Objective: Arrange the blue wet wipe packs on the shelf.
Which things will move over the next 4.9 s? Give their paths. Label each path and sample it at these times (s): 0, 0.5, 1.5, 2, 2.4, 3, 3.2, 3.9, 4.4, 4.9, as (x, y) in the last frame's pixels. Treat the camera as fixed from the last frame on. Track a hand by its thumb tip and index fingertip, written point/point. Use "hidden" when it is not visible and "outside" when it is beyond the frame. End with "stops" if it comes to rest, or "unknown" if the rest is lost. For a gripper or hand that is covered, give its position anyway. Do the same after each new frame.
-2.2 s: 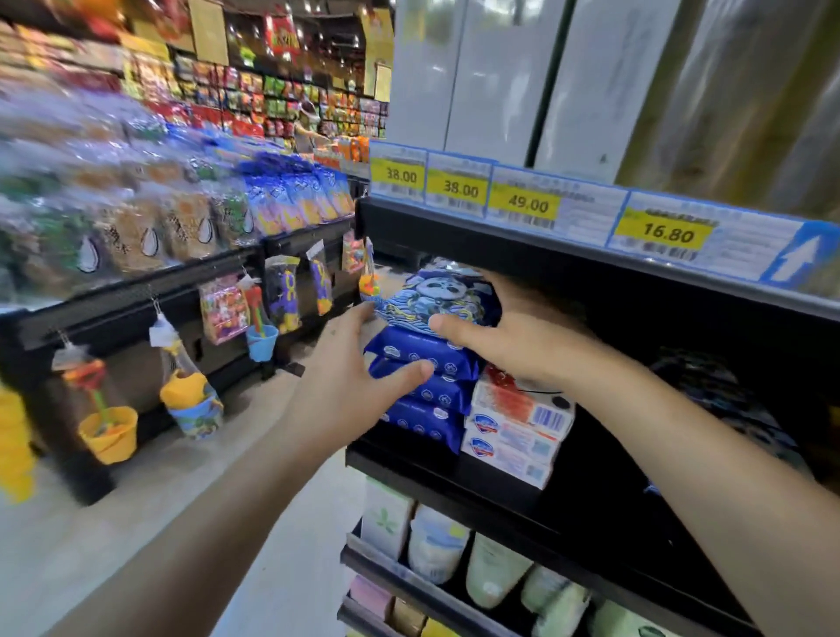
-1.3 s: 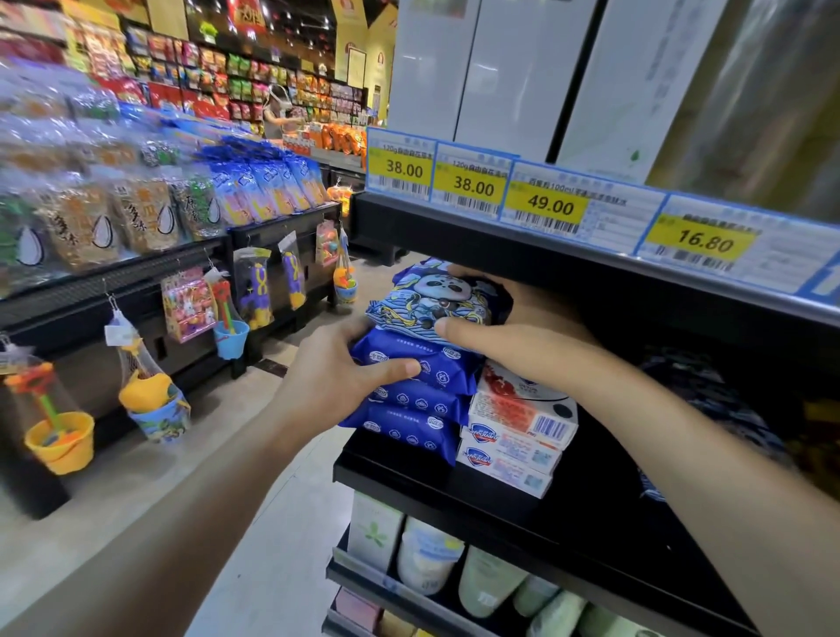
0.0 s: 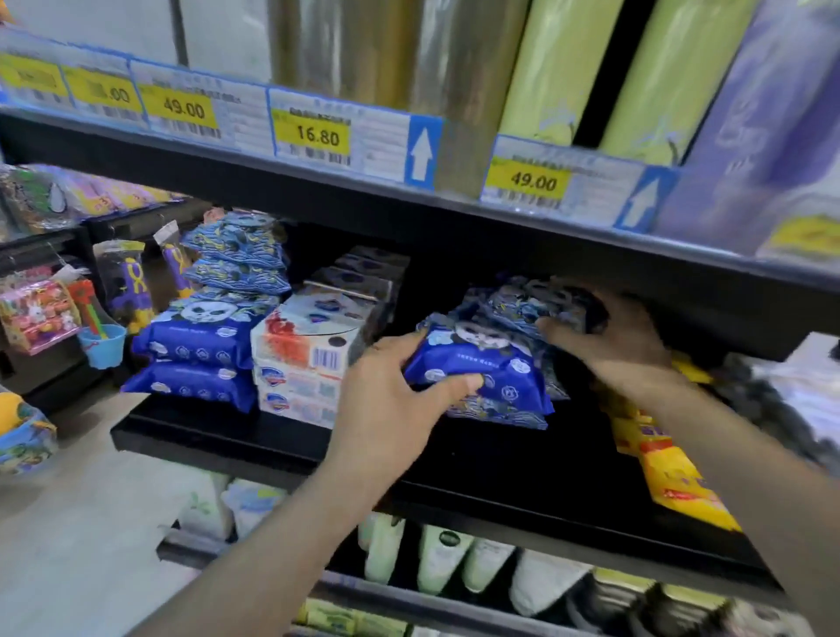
wave-patterned panda wet wipe pack: (535, 309) (502, 274) hidden hidden hidden hidden hidden hidden (511, 285) (511, 285)
dark blue panda wet wipe pack: (479, 361) (508, 314) stops
dark blue panda wet wipe pack: (207, 328) (207, 328) (207, 328) (208, 323) (214, 327) (168, 334) (104, 336) (483, 450) (494, 441) (492, 441)
wave-patterned panda wet wipe pack: (236, 239) (236, 239) (236, 239) (235, 236) (243, 234) (228, 228) (223, 230) (524, 327) (520, 344) (513, 339)
left hand: (478, 380)/(457, 348) (507, 317)/(473, 306) (371, 338)/(364, 291) (208, 337)/(172, 281) (191, 355)/(190, 283) (137, 351)/(138, 300) (75, 361)/(70, 302) (491, 484)/(458, 391) (514, 470)/(474, 386) (514, 477)/(470, 375)
right hand: (535, 325)/(551, 298) (519, 290)/(520, 303) (401, 283)/(407, 275) (228, 262)/(250, 228) (243, 259)/(271, 249) (227, 246)/(271, 250) (225, 253)/(262, 239) (532, 357)/(534, 304) (533, 365)/(527, 321) (519, 360)/(519, 301)

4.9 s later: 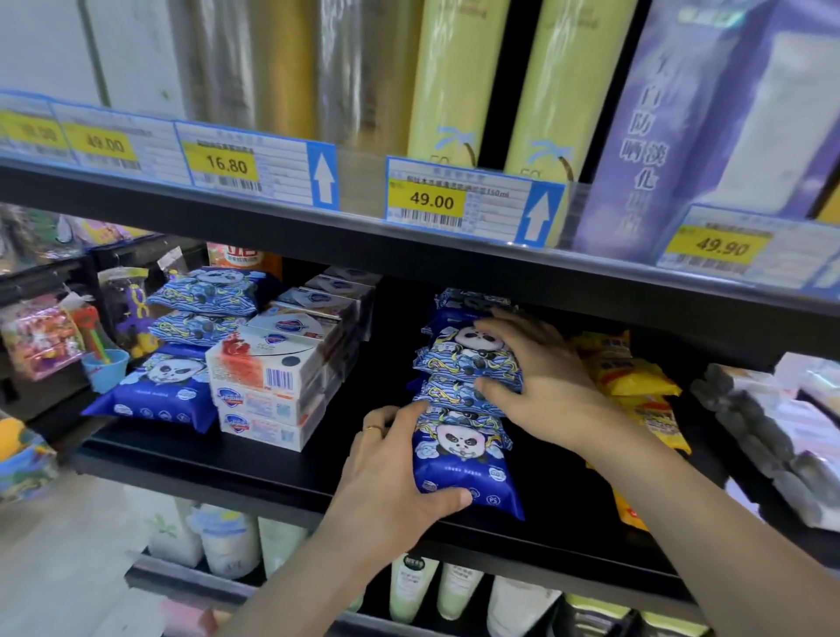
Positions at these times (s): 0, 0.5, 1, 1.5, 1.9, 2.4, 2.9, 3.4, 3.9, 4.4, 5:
dark blue panda wet wipe pack: (462, 460) (458, 485) stops
dark blue panda wet wipe pack: (160, 386) (160, 386) (165, 383) (186, 388) (178, 397) (78, 431) (312, 448) (454, 445) (452, 441) (453, 450) (453, 450)
wave-patterned panda wet wipe pack: (207, 290) (207, 290) (207, 291) (222, 293) (208, 291) (206, 291) (378, 341) (477, 383) (463, 385) (457, 393) (474, 391)
wave-patterned panda wet wipe pack: (197, 327) (197, 327) (197, 327) (197, 327) (197, 327) (197, 327) (197, 327) (197, 327) (197, 327) (197, 327) (182, 316)
left hand: (470, 496)/(428, 392) (272, 427)/(262, 368) (147, 419)/(138, 341) (161, 416)/(169, 346) (149, 428)/(142, 367) (49, 483)/(38, 393) (289, 532)/(277, 403) (458, 482)/(434, 380) (470, 456)/(400, 352) (414, 462)/(352, 358) (153, 378)/(114, 327)
right hand: (478, 376)/(477, 317) (346, 336)/(347, 288) (176, 311)/(191, 269) (208, 313)/(222, 278) (198, 311)/(208, 274) (190, 317)/(200, 276) (375, 379)/(388, 331) (493, 416)/(508, 370) (474, 417)/(479, 369) (438, 415)/(443, 365) (151, 329)/(169, 277)

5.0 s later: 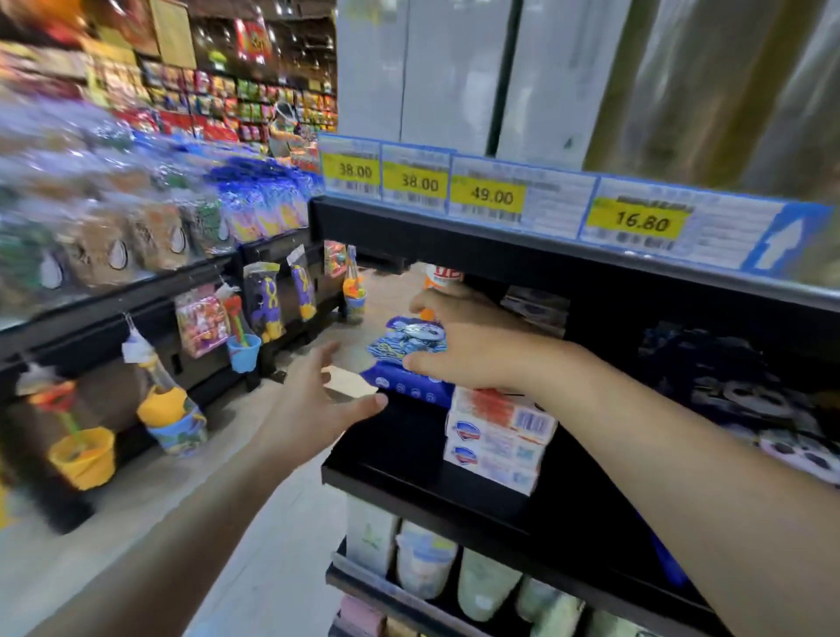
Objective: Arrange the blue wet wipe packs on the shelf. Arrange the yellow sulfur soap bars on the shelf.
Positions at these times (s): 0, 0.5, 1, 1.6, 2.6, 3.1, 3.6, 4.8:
wave-patterned panda wet wipe pack: (409, 340) (410, 344) (377, 326) (657, 422) hidden hidden outside hidden
dark blue panda wet wipe pack: (409, 384) (416, 384) (358, 372) (484, 434) (791, 392) (797, 399) (787, 400) (787, 400)
left hand: (385, 399)/(340, 342) (416, 397)/(401, 344) (365, 386)/(335, 342) (496, 496)/(427, 368) (818, 405)/(723, 352) (781, 410)/(753, 370) (798, 378)/(768, 356) outside
right hand: (404, 357)/(408, 303) (414, 367)/(408, 313) (380, 350)/(374, 296) (668, 466)/(642, 348) unknown

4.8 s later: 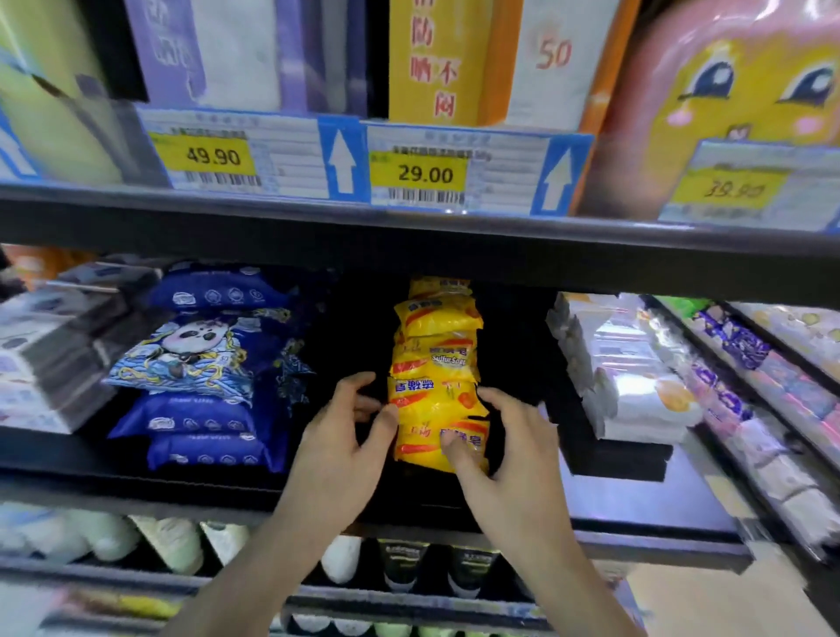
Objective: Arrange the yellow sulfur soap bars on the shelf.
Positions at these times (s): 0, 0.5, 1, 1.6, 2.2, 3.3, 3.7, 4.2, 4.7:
yellow sulfur soap bar: (436, 397) (437, 412) (426, 395) (406, 393) (425, 424) (414, 449) (412, 441) (405, 456) (406, 465)
left hand: (391, 410)/(378, 377) (406, 423)/(396, 394) (406, 409)/(389, 367) (385, 410)/(380, 377) (411, 447)/(402, 404) (397, 443)/(408, 425) (397, 461)/(394, 421) (381, 482)/(390, 414) (379, 449)/(399, 434)
right hand: (450, 438)/(477, 387) (454, 441)/(471, 408) (445, 424)/(455, 408) (471, 385)/(462, 369) (445, 402)/(432, 406) (426, 482)/(447, 398) (469, 407)/(436, 420) (435, 467)/(425, 426) (425, 504)/(430, 427)

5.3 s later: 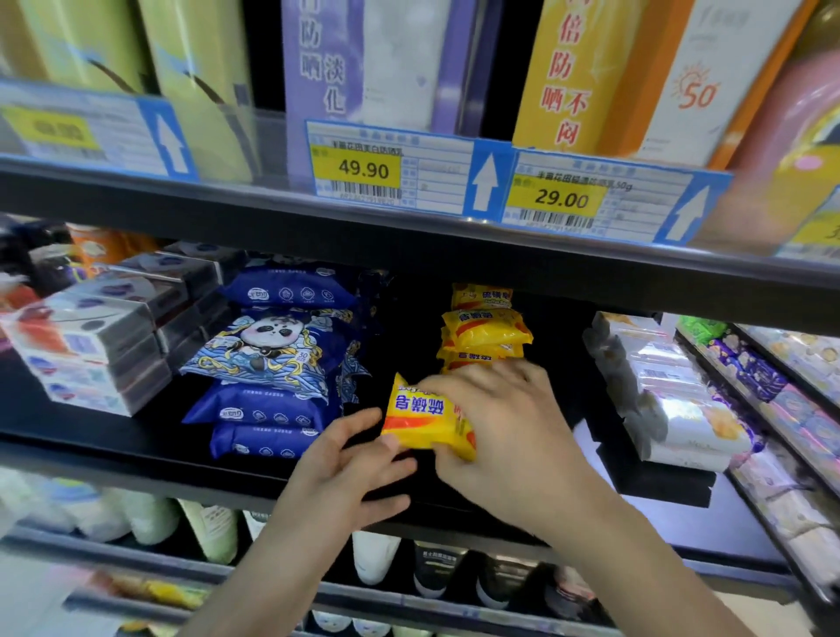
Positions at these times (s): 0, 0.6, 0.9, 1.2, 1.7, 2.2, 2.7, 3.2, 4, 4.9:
yellow sulfur soap bar: (430, 419) (381, 395) (400, 387) stops
yellow sulfur soap bar: (489, 458) (489, 458) (489, 458) (493, 455) (498, 450) (500, 421) (491, 427) (478, 432) stops
left hand: (393, 439)/(386, 412) (400, 472)/(415, 450) (410, 464)/(424, 436) (458, 435)/(451, 421) (481, 440)/(462, 435) (443, 400)/(449, 407) (473, 414)/(463, 417) (456, 444)/(448, 393) (456, 454)/(435, 406) (442, 413)/(445, 412)
right hand: (440, 453)/(422, 393) (394, 404)/(379, 369) (447, 383)/(439, 359) (531, 452)/(548, 457) (517, 457)/(529, 461) (522, 439)/(519, 420) (510, 454)/(517, 414) (543, 458)/(541, 398) (512, 441)/(497, 417) (508, 439)/(515, 401)

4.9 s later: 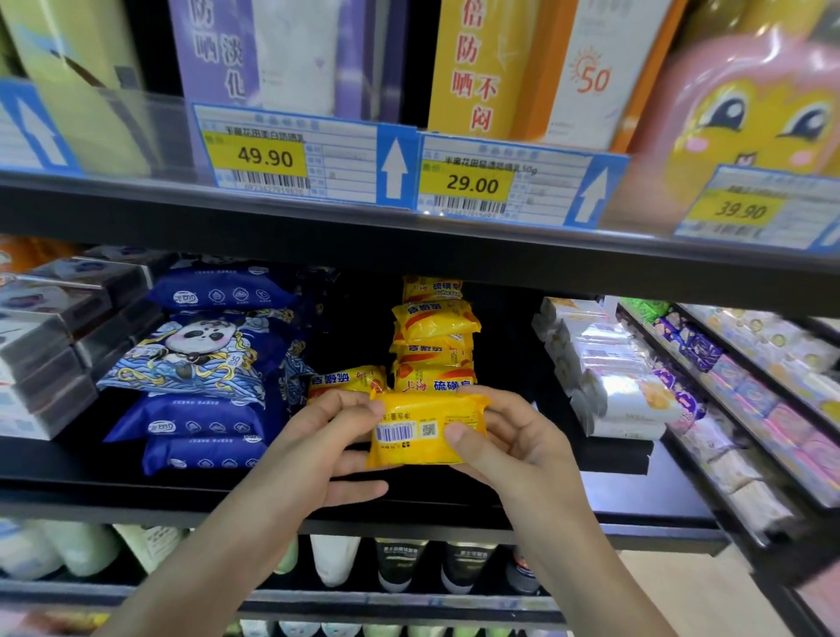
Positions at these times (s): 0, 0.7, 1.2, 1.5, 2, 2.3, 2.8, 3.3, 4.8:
yellow sulfur soap bar: (427, 428) (431, 427) (420, 425) (428, 431) (427, 434) (388, 444) (354, 407) (341, 409) (329, 408)
yellow sulfur soap bar: (434, 380) (434, 380) (434, 380) (434, 380) (434, 380) (434, 380) (434, 380) (449, 400) (438, 426)
left hand: (383, 407)/(390, 406) (414, 424)/(409, 410) (404, 452)/(394, 379) (413, 462)/(399, 363) (400, 451)/(383, 381) (347, 480)/(340, 420) (344, 503)/(364, 447) (331, 462)/(350, 437) (418, 449)/(407, 402)
right hand: (450, 428)/(457, 390) (444, 458)/(448, 420) (483, 413)/(464, 388) (444, 432)/(435, 408) (434, 449)/(443, 421) (396, 438)/(412, 415) (371, 403)/(380, 367) (461, 439)/(450, 371) (467, 408)/(450, 410)

